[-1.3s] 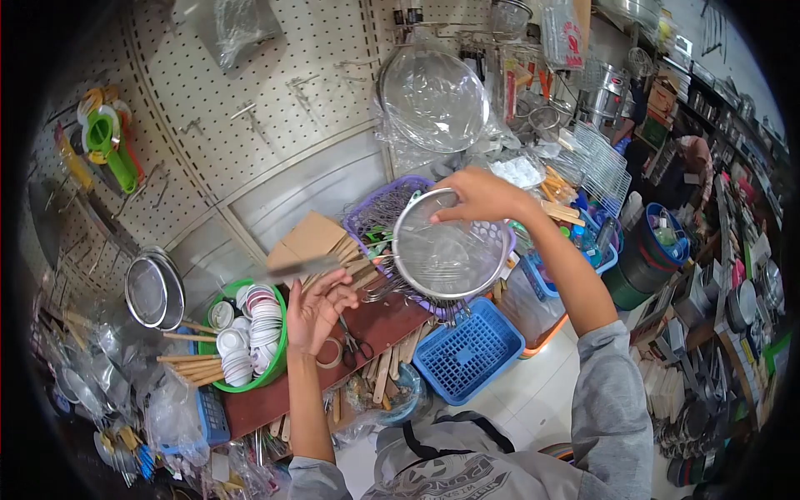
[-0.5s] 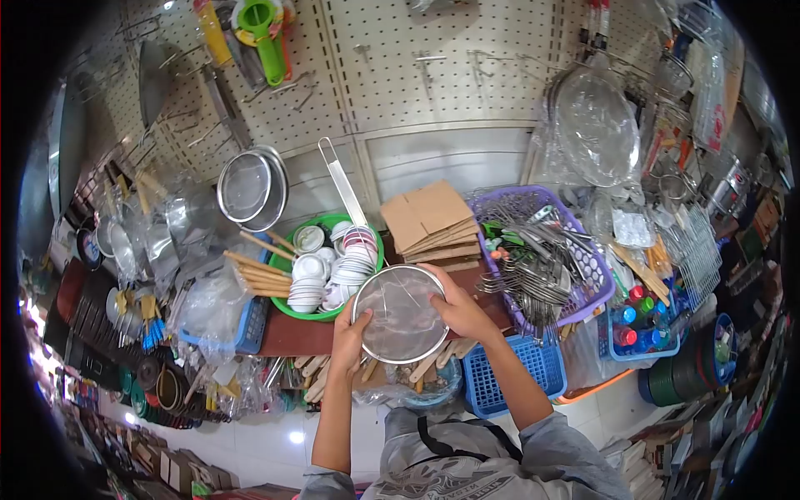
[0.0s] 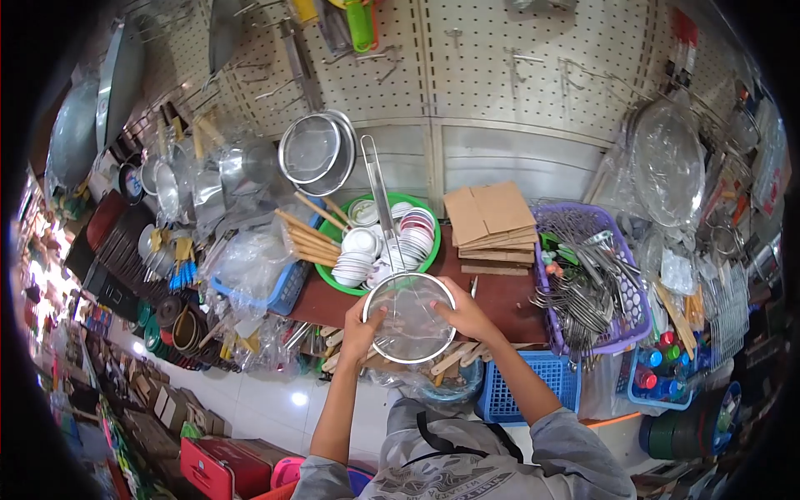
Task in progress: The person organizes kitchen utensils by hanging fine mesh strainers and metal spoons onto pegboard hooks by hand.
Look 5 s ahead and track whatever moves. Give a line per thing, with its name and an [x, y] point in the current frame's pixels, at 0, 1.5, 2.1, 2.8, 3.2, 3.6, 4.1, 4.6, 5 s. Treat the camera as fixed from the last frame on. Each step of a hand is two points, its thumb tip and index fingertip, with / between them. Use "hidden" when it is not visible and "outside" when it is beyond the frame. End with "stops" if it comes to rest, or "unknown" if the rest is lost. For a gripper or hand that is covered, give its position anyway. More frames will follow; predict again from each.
long-handled steel mesh strainer: [410, 317] [300, 178] [307, 147] stops
left hand: [386, 309]/[384, 290] [268, 69]/[258, 45] [277, 52]/[261, 26] [286, 50]/[278, 26] [293, 54]/[279, 31] [292, 61]/[277, 38] [295, 118]/[295, 97] [404, 216]/[409, 201] [496, 285]/[496, 279]
right hand: [429, 303]/[429, 282] [266, 82]/[269, 41] [283, 63]/[278, 27] [295, 57]/[287, 23] [298, 61]/[288, 25] [300, 68]/[288, 34] [312, 134]/[313, 98] [398, 243]/[413, 210] [488, 311]/[503, 275]

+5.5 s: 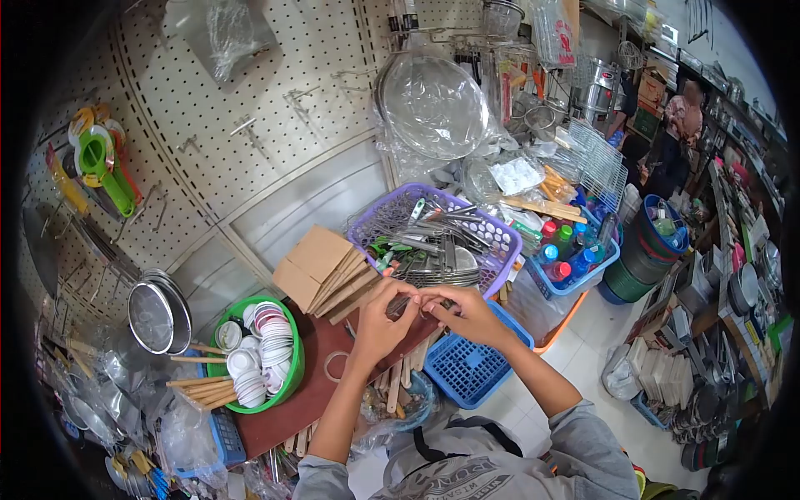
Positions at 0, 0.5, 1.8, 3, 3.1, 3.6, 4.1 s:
left hand: [417, 298]/[413, 293] [459, 274]/[455, 252] [454, 291]/[447, 258] [435, 277]/[439, 255] [431, 275]/[437, 256] [427, 290]/[422, 274] [406, 292]/[412, 275]
right hand: [428, 308]/[417, 294] [457, 276]/[452, 254] [454, 277]/[452, 266] [447, 272]/[437, 260] [445, 273]/[436, 259] [433, 290]/[427, 272] [448, 270]/[441, 252]

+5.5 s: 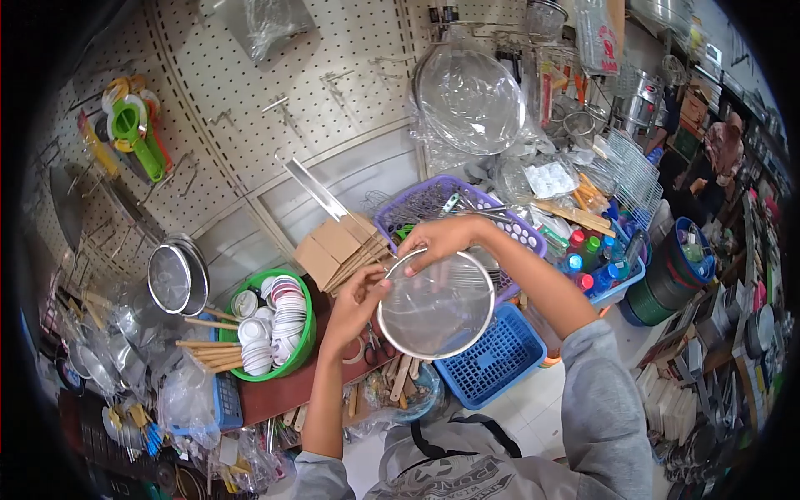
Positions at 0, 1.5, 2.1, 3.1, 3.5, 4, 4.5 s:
long-handled steel mesh strainer: [436, 302] [299, 377] [231, 372] [150, 295] [152, 291] [159, 280] [166, 277]
left hand: [388, 282]/[387, 269] [271, 382]/[264, 372] [176, 336]/[164, 321] [96, 210]/[86, 196] [99, 208]/[89, 192] [109, 206]/[95, 187] [118, 199]/[98, 183]
right hand: [406, 278]/[402, 278] [266, 346]/[254, 327] [155, 295]/[153, 260] [101, 220]/[93, 190] [102, 218]/[95, 189] [114, 205]/[98, 183] [119, 202]/[107, 178]

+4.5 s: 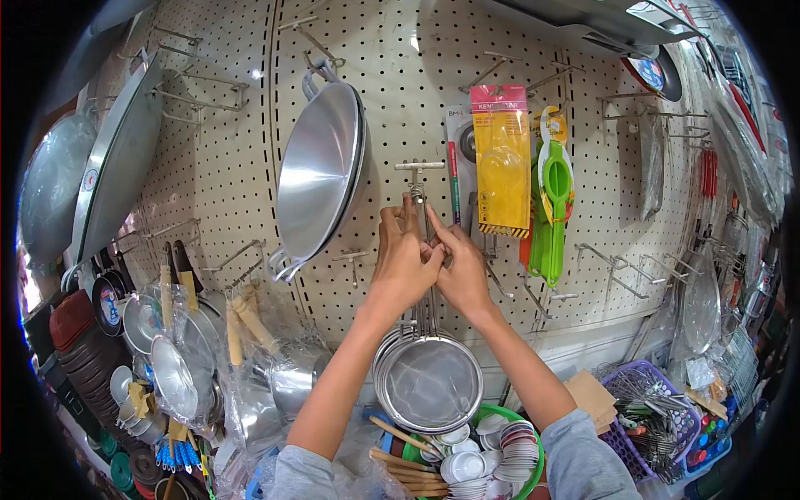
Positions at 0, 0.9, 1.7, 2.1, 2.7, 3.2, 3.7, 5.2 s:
long-handled steel mesh strainer: hidden hidden hidden hidden [683, 430] [678, 425] [679, 425] [709, 419]
left hand: [436, 249]/[403, 196] [454, 306]/[444, 255] [589, 468]/[585, 466] [645, 464]/[641, 464] [682, 428]/[680, 419] [664, 435]/[659, 429] [667, 438]/[663, 433] [661, 446]/[672, 434]
right hand: [424, 251]/[428, 205] [433, 315]/[442, 265] [579, 484]/[579, 461] [643, 485]/[643, 462] [681, 434]/[684, 423] [667, 434]/[672, 419] [669, 433]/[672, 422] [701, 437]/[709, 414]

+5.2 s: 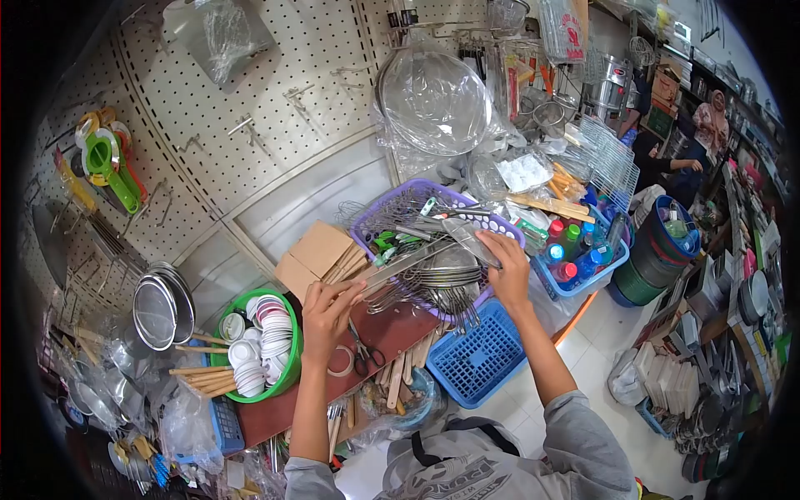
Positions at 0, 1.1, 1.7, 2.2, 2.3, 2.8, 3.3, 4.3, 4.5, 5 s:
long-handled steel mesh strainer: [470, 242] [351, 360] [314, 422] [293, 450] [289, 450] [231, 426] [153, 360] [138, 313] stops
left hand: [358, 297]/[361, 282] [308, 369]/[325, 355] [284, 426]/[282, 418] [258, 443]/[265, 446] [253, 440]/[262, 444] [141, 366]/[126, 352] [91, 283]/[76, 268] [91, 235]/[73, 224] [92, 233]/[72, 222] [98, 234]/[77, 223]
right hand: [495, 264]/[480, 233] [351, 325]/[326, 312] [303, 400]/[282, 390] [228, 418]/[218, 409] [211, 408]/[202, 398] [145, 358]/[131, 325] [94, 287]/[81, 255] [91, 238]/[80, 214] [90, 235]/[79, 212] [97, 238]/[86, 212]

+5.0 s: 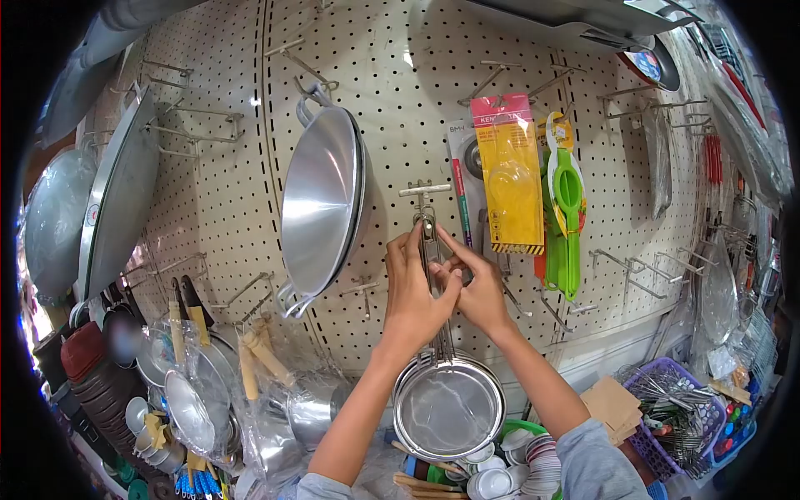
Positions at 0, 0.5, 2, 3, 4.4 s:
left hand: [455, 275]/[415, 227] [456, 284]/[416, 233] [605, 449]/[605, 425] [705, 447]/[707, 439] [698, 435]/[698, 427]
right hand: [432, 274]/[438, 226] [432, 282]/[436, 235] [601, 454]/[598, 431] [705, 448]/[701, 445] [696, 425]/[703, 409]

